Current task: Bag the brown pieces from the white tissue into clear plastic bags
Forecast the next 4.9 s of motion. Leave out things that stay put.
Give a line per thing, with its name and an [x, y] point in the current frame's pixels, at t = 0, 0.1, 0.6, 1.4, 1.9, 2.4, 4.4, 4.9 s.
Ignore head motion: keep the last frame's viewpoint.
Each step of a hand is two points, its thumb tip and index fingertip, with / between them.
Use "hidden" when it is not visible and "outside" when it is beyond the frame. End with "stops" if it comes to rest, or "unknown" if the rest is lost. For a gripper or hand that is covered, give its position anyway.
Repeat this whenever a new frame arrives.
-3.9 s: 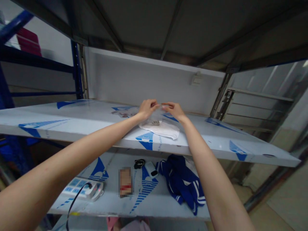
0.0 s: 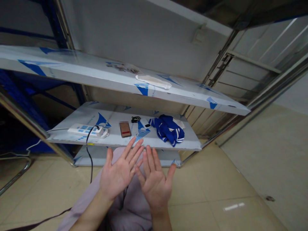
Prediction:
left hand: [112, 150]/[132, 139] [111, 150]/[131, 139] [112, 151]/[131, 143] [104, 149]/[115, 139] [112, 152]/[120, 143] [116, 152]/[124, 144] [141, 72]/[141, 74] unknown
right hand: [173, 162]/[149, 149] [172, 163]/[145, 152] [172, 170]/[142, 162] [188, 176]/[166, 160] [169, 165]/[167, 166] [165, 156]/[163, 156] [153, 67]/[152, 71] [162, 72]/[157, 74]

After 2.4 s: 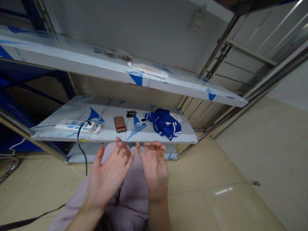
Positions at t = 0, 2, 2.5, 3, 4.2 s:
white tissue: [148, 70] [149, 70] [151, 73] [150, 72] [152, 75]
left hand: [108, 148]/[116, 139] [135, 59]/[134, 62] unknown
right hand: [162, 150]/[160, 150] [147, 53]/[147, 59] [158, 60]/[152, 62] [152, 64]/[152, 67] [157, 67]/[154, 63]

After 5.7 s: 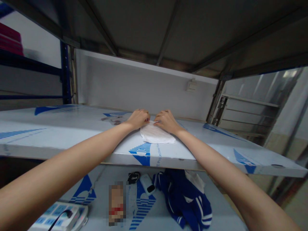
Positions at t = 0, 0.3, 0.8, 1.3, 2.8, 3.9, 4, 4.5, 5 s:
white tissue: [157, 133] [157, 134] [158, 132] [160, 130] [164, 136] [156, 131] stops
small clear plastic bag: hidden hidden hidden hidden hidden hidden hidden [132, 121] [152, 115]
left hand: [148, 120]/[149, 119] [150, 121]/[149, 121] [155, 119]/[154, 121] [150, 121]/[150, 124] [153, 129]/[153, 127] [152, 124]/[153, 122] [147, 120]/[148, 117] [134, 114]/[132, 117] [145, 108]/[148, 111]
right hand: [154, 123]/[154, 123] [154, 123]/[156, 122] [157, 118]/[158, 117] [160, 116]/[159, 115] [167, 126]/[166, 127] [161, 125]/[161, 120] [160, 122]/[161, 117] [154, 129]/[152, 126] [154, 121]/[152, 114]

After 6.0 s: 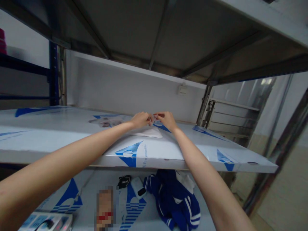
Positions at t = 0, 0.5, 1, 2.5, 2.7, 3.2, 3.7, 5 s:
small clear plastic bag: [152, 121] [153, 121] [149, 122] [153, 119] [147, 118] [147, 117] [147, 119] [147, 116]
left hand: [150, 123]/[152, 124] [152, 122]/[152, 122] [152, 123]/[149, 123] [146, 120]/[147, 118] [142, 119]/[143, 117] [142, 115]/[140, 113] [143, 115]/[140, 115] [141, 124]/[140, 125]

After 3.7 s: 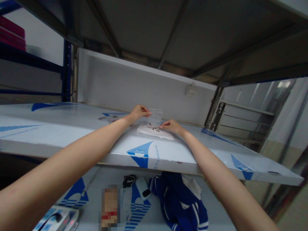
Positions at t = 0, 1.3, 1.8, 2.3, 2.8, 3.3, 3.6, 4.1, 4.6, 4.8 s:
small clear plastic bag: [155, 118] [155, 115] [158, 116] [156, 113] [155, 111] [156, 114] [157, 112] [159, 113] [159, 117] [157, 116]
left hand: [151, 114]/[149, 114] [149, 123]/[148, 124] [149, 122]/[150, 123] [148, 118]/[148, 120] [146, 116]/[147, 118] [152, 121]/[151, 122] [150, 120]/[151, 120] [156, 121]/[154, 124] stops

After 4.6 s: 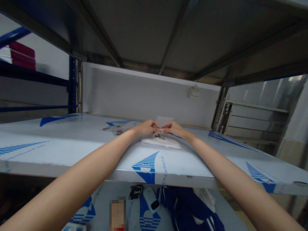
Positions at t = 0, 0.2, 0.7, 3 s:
left hand: [161, 130]/[157, 134] [161, 128]/[157, 132] [160, 124]/[158, 130] unknown
right hand: [160, 130]/[161, 133] [162, 127]/[162, 130] [164, 125]/[164, 129] [182, 134]/[182, 136]

